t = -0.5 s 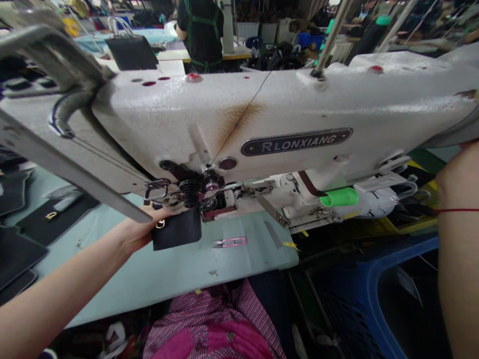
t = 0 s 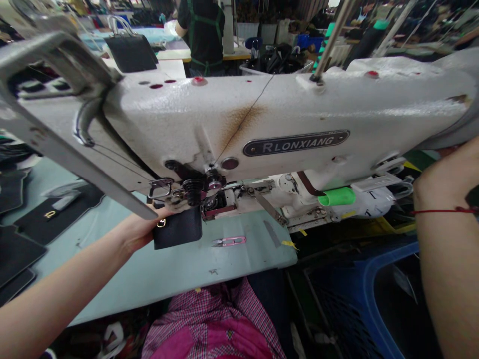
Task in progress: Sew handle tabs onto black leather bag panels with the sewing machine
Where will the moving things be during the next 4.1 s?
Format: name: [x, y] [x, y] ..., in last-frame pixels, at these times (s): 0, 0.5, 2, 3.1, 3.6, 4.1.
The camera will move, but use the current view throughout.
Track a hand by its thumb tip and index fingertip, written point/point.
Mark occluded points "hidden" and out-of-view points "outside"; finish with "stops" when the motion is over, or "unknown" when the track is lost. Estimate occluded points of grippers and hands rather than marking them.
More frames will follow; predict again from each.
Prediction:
black leather bag panel with plastic-wrapped handle: [177, 225] [180, 224] [176, 216] [175, 217] [169, 215] [163, 211]
left hand: [187, 206]/[187, 200] [186, 209]/[188, 204] [175, 198]/[183, 201] [197, 221]/[200, 230] [195, 219]/[199, 228] unknown
right hand: outside/[454, 141] [301, 223]/[290, 215] [196, 212]/[194, 237] [198, 219]/[198, 229] [197, 219]/[201, 230] [196, 216]/[199, 227]

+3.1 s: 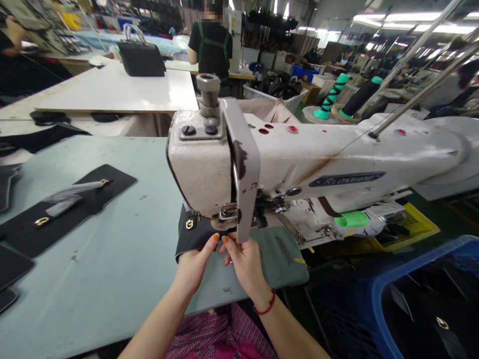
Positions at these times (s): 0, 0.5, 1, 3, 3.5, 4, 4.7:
black leather bag panel with plastic-wrapped handle: [196, 231] [192, 230] [190, 225] [176, 253] [178, 268] [185, 277] [170, 260]
right hand: [225, 235]/[221, 245] [223, 234]/[225, 246] [223, 231]/[223, 242] [219, 232]/[224, 253] [220, 234]/[231, 252] [223, 240]/[228, 255] [228, 250]/[236, 269]

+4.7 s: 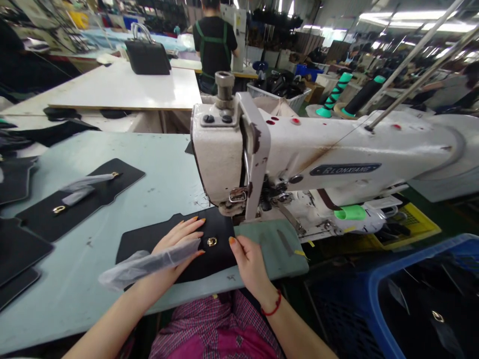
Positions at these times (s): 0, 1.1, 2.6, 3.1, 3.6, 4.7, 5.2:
black leather bag panel with plastic-wrapped handle: [180, 246] [175, 240] [175, 232] [163, 230] [160, 233] hidden hidden
left hand: [200, 249]/[203, 235] [199, 236]/[202, 224] [198, 208]/[200, 205] [198, 229]/[195, 231] [222, 217]/[219, 235] unknown
right hand: [233, 239]/[240, 257] [232, 225]/[239, 243] [228, 222]/[223, 240] [228, 215]/[219, 232] [227, 219]/[224, 233] [227, 253]/[223, 265] [224, 263]/[220, 277]

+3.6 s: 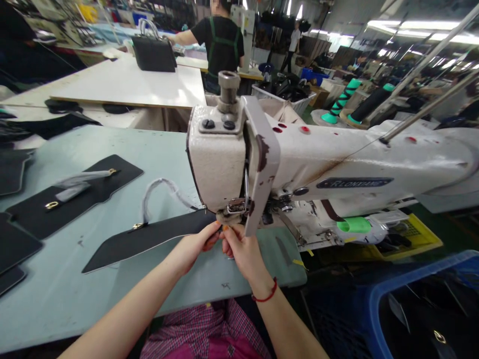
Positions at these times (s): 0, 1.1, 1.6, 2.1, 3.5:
black leather bag panel with plastic-wrapped handle: [153, 236] hidden hidden [168, 270] [202, 305]
right hand: [225, 225]/[221, 239] [223, 261]/[217, 273] [219, 271]/[214, 285] [227, 268]/[226, 286] [219, 229]/[229, 247]

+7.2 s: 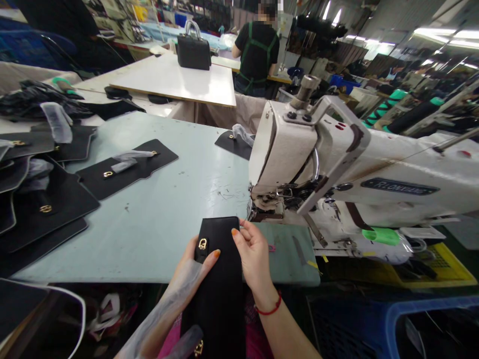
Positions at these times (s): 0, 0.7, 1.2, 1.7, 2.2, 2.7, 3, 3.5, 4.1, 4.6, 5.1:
black leather bag panel with plastic-wrapped handle: [219, 287] [227, 285] [228, 281] [222, 284] [194, 292] [187, 276] [180, 277] [172, 287] [177, 285] [179, 289] [192, 273]
pink thread snips: [271, 248] [271, 248] [271, 248] [271, 248] [271, 248] [252, 249] [255, 244] [167, 269] [174, 256] [170, 271] [175, 262]
left hand: [216, 246]/[209, 235] [226, 245]/[225, 233] [226, 245]/[220, 233] [222, 249]/[207, 228] [166, 274]/[161, 238] [161, 256]/[174, 259] [152, 257]/[162, 255] [152, 274]/[158, 279] [161, 279]/[169, 284] [164, 280]/[168, 284] [158, 275]/[166, 278]
right hand: [234, 229]/[234, 221] [246, 235]/[242, 222] [248, 234]/[243, 222] [246, 234]/[241, 227] [232, 240]/[225, 233] [255, 248]/[257, 238] [260, 246]/[259, 243] [184, 270]/[188, 257] [191, 259]/[190, 250] [188, 274]/[188, 262] [191, 264]/[192, 258]

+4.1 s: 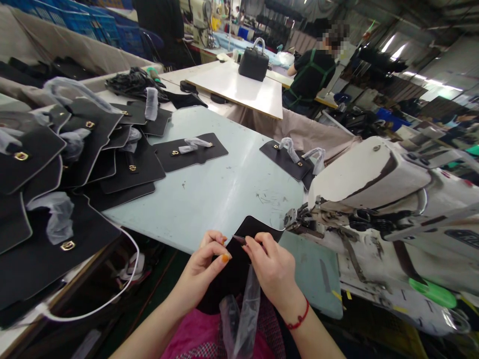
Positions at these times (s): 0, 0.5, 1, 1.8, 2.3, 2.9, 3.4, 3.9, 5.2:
black leather bag panel with plastic-wrapped handle: [238, 265] [236, 270] [245, 260] [253, 249] [246, 240] [249, 245] stops
pink thread snips: [242, 240] [236, 251] [240, 245] [304, 291] [304, 289] [304, 287] [275, 285] [272, 283] [279, 309]
left hand: [226, 256]/[230, 262] [223, 257]/[225, 261] [217, 251]/[221, 256] [242, 243]/[237, 246] [238, 272]/[244, 267] [260, 276]/[259, 279] [257, 269]/[257, 276] [258, 267]/[258, 274] [268, 282]/[262, 275]
right hand: [247, 247]/[245, 239] [243, 260]/[241, 249] [246, 252]/[244, 247] [293, 280]/[289, 296] unknown

